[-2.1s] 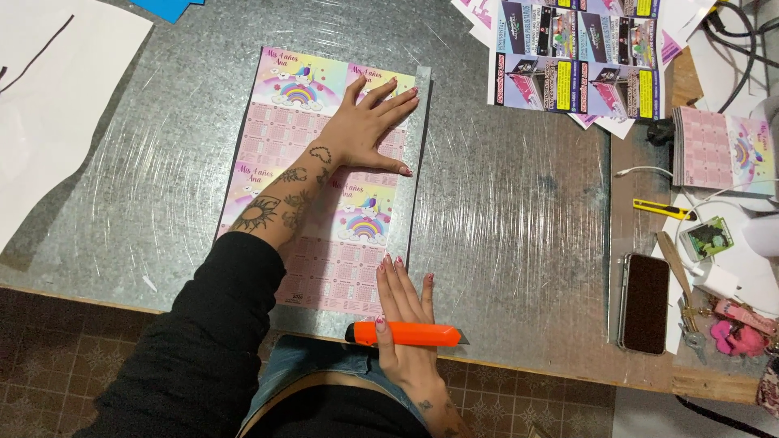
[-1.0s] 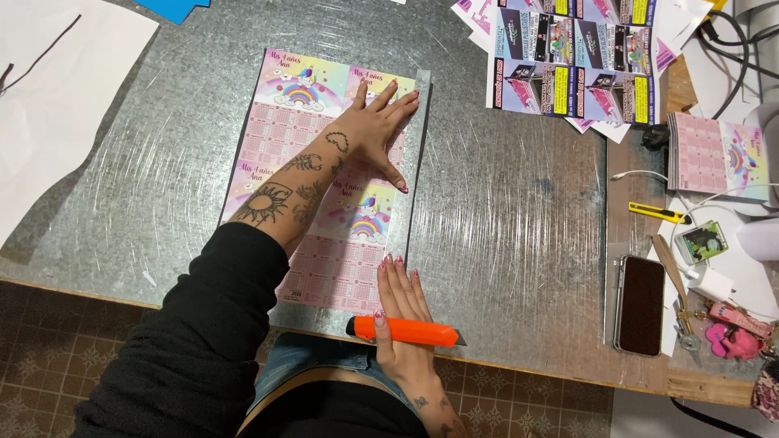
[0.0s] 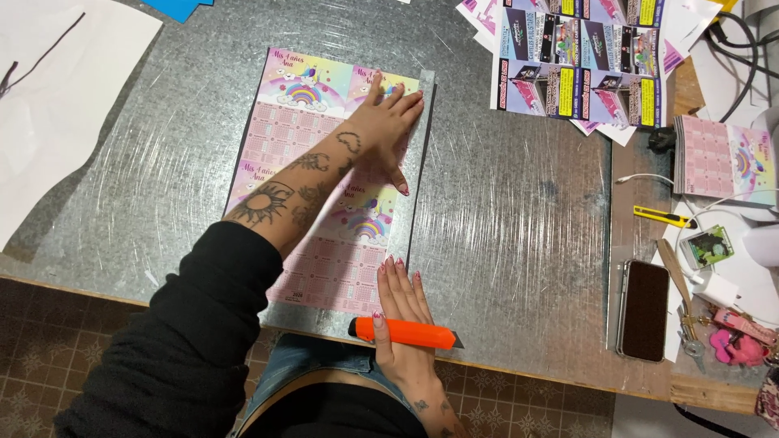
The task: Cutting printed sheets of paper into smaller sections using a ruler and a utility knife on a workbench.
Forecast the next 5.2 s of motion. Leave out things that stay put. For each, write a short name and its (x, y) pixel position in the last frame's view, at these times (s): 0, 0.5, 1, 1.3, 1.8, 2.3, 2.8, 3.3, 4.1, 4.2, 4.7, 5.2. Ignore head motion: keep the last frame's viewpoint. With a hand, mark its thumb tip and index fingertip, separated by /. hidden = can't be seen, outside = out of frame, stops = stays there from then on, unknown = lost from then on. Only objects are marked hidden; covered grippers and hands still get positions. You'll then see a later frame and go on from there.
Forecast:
metal ruler: (413, 180) (414, 174) (417, 170) (415, 164) (422, 175) (414, 161) (415, 163) (415, 171) (412, 168) (401, 192) (400, 234) (400, 236)
orange utility knife: (405, 332) (484, 217) (450, 89) (441, 92) (437, 89) (431, 91) (425, 113) (420, 156) (419, 216) (419, 212) (421, 215) (422, 218)
left hand: (406, 194)/(425, 100) (404, 169)/(427, 100) (404, 152)/(430, 100) (405, 149)/(429, 96) (415, 145)/(432, 107) (415, 130)/(427, 96) (417, 137)/(428, 103) (420, 131)/(428, 104) (404, 197)/(422, 135) (396, 223)/(409, 164) (395, 296)/(408, 204) (393, 303)/(409, 199)
right hand: (377, 317)/(379, 268) (465, 220)/(467, 235) (455, 118)/(462, 92) (445, 116)/(453, 93) (434, 104)/(442, 84) (432, 106)/(442, 86) (427, 134)/(437, 113) (422, 186)/(433, 160) (422, 253)/(429, 216) (422, 250)/(428, 220) stops

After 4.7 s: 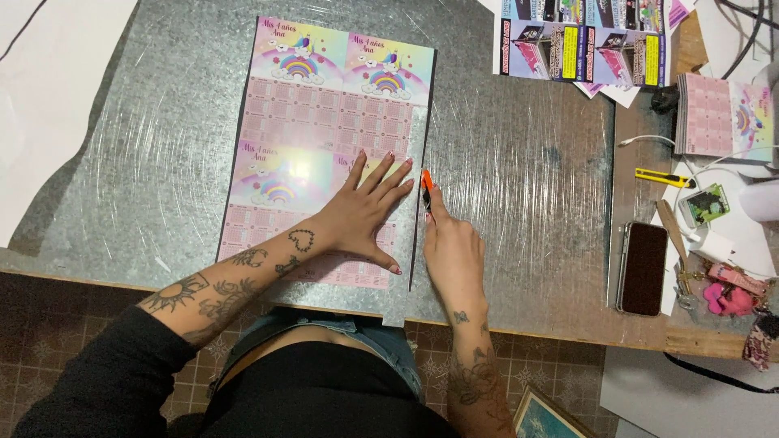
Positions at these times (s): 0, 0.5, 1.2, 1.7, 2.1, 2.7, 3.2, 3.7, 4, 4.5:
metal ruler: (408, 213) (407, 215) (406, 214) (407, 214) (404, 213) (406, 213) (407, 214) (359, 205) (355, 211) (355, 211)
orange utility knife: (427, 192) (429, 196) (426, 193) (422, 203) (416, 247) (410, 310) (411, 324) (432, 344) (432, 343) (455, 341)
left hand: (405, 273)/(412, 181) (404, 280)/(413, 176) (394, 269)/(414, 179) (394, 258)/(390, 205) (392, 276)/(413, 189) (395, 280)/(398, 200) (399, 281)/(409, 185) (352, 272)/(374, 171) (380, 323)/(412, 261) (406, 339)/(428, 274)
right hand: (433, 225)/(436, 194) (436, 227)/(438, 196) (428, 224)/(431, 192) (426, 236)/(431, 206) (413, 284)/(423, 248) (408, 359)/(420, 316) (403, 372)/(418, 330) (441, 360)/(444, 327) (439, 357)/(440, 322) (466, 355)/(469, 322)

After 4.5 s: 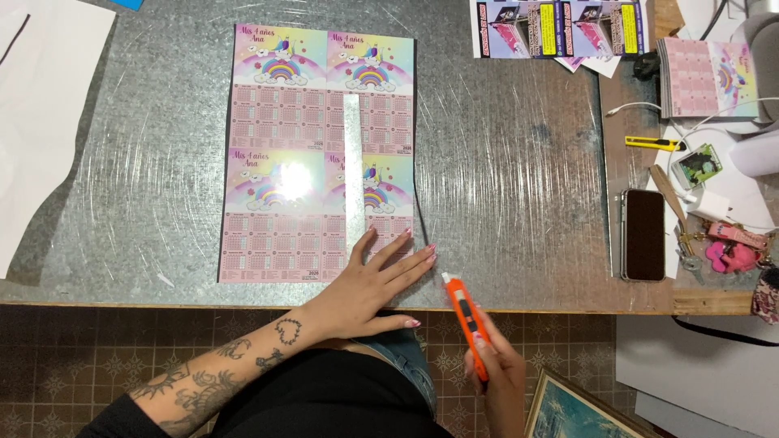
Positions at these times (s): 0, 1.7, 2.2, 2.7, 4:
metal ruler: (355, 203) (355, 203) (355, 203) (355, 203) (163, 191)
orange utility knife: (467, 325) (541, 228) (530, 231) (519, 233) (462, 313)
thin black offcut strip: (414, 156) (14, 115) (18, 115) (1, 136) outside
left hand: (419, 327)/(434, 260) outside outside outside (154, 297)/(140, 283)
right hand: (480, 338)/(479, 305) (520, 235)/(559, 220) unknown

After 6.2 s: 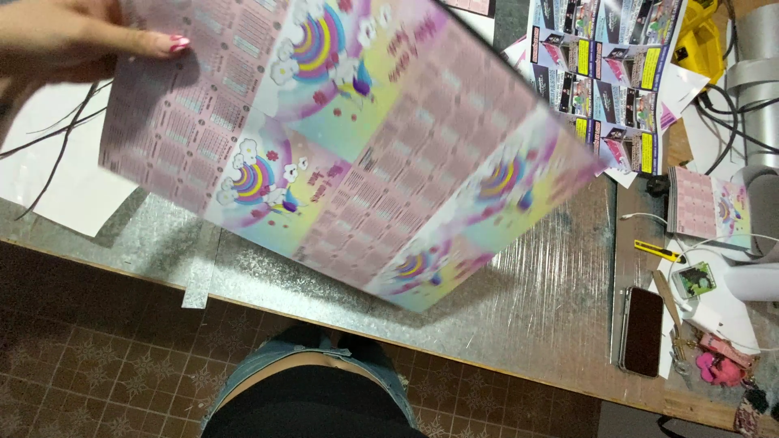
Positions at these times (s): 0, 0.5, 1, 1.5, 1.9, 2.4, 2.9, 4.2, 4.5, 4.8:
pink unicorn calendar sheet: (353, 158) (357, 157) (356, 161) (357, 183) (362, 220) (364, 218) (371, 206) stops
metal ruler: (212, 225) (212, 225) (212, 225) (212, 225) (210, 220) (209, 214) (208, 209) (443, 184) (438, 189) (441, 195)
orange utility knife: hidden hidden hidden (582, 347) (585, 361) (588, 362) (577, 328) (535, 365) (538, 372) (509, 369)
left hand: (174, 50)/(213, 43) (370, 48)/(372, 40) (372, 59)/(399, 65) (398, 52)/(429, 65) (401, 130)/(406, 125) (402, 111)/(415, 88) (177, 295)/(179, 330) (409, 264)/(383, 307) (423, 210)/(444, 150) (430, 213)/(458, 157)

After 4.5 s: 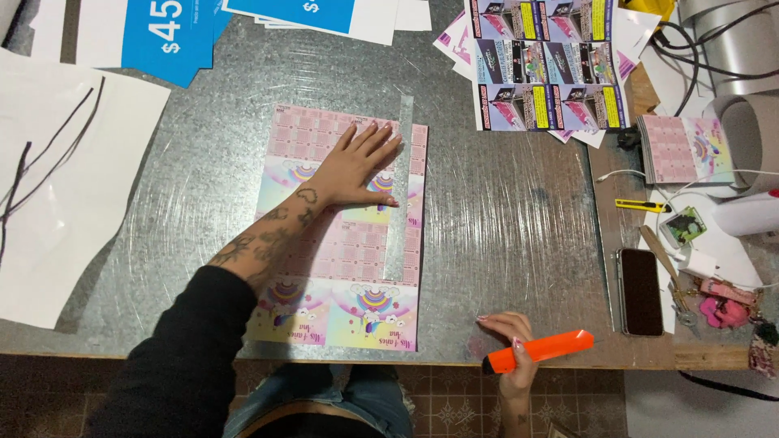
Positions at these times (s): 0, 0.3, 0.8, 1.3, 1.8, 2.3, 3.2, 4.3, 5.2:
metal ruler: (400, 186) (406, 192) (419, 192) (418, 198) (417, 201) stops
orange utility knife: (538, 350) (508, 355) (421, 331) (422, 329) (423, 330) (428, 336) (422, 336) (418, 336) (425, 334)
left hand: (392, 209)/(400, 143) (401, 211)/(417, 146) (409, 211)/(416, 137) (409, 207)/(419, 138) (409, 208)/(419, 139) (410, 209)/(420, 139) (407, 220)/(419, 139) stops
right hand: (517, 340)/(481, 325) (487, 346)/(455, 310) (400, 330)/(391, 286) (403, 327)/(396, 285) (403, 328)/(396, 287) (408, 334)/(395, 296) (402, 333)/(394, 298) (397, 335)/(390, 295) (407, 335)/(390, 297)

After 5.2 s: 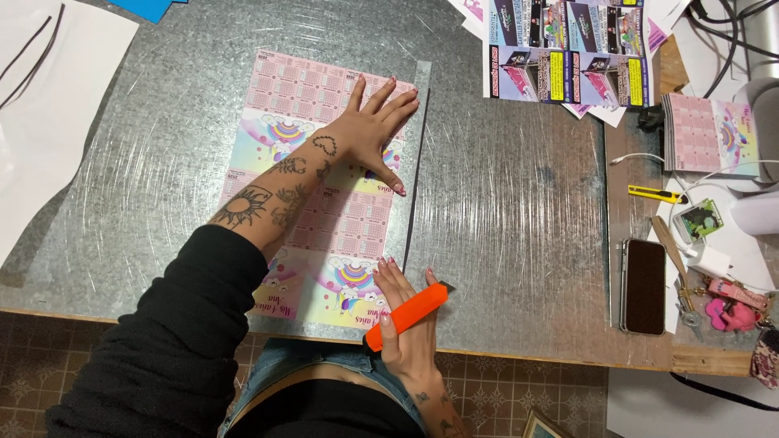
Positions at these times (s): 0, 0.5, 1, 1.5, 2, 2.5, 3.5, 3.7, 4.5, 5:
metal ruler: (408, 170) (409, 165) (413, 166) (414, 164) (412, 162) (415, 167) (414, 169) (413, 165) (394, 248) (376, 234)
orange utility knife: (408, 315) (472, 283) (452, 122) (438, 109) (430, 101) (425, 125) (412, 238) (413, 238) (417, 234) (456, 234)
left hand: (399, 194)/(420, 101) (403, 198)/(425, 97) (402, 186)/(427, 105) (404, 167)/(427, 98) (404, 171)/(424, 98) (406, 165)/(426, 104) (400, 201)/(428, 101) (407, 200)/(426, 100) (397, 304)/(401, 218) (389, 219)/(378, 161)
right hand: (386, 315)/(372, 273) (442, 274)/(430, 259) (441, 140)/(458, 108) (435, 120)/(442, 98) (434, 115)/(438, 98) (427, 143)/(432, 124) (412, 267)/(424, 235) (412, 267)/(424, 236) (423, 259)/(426, 232) (456, 248)/(463, 223)

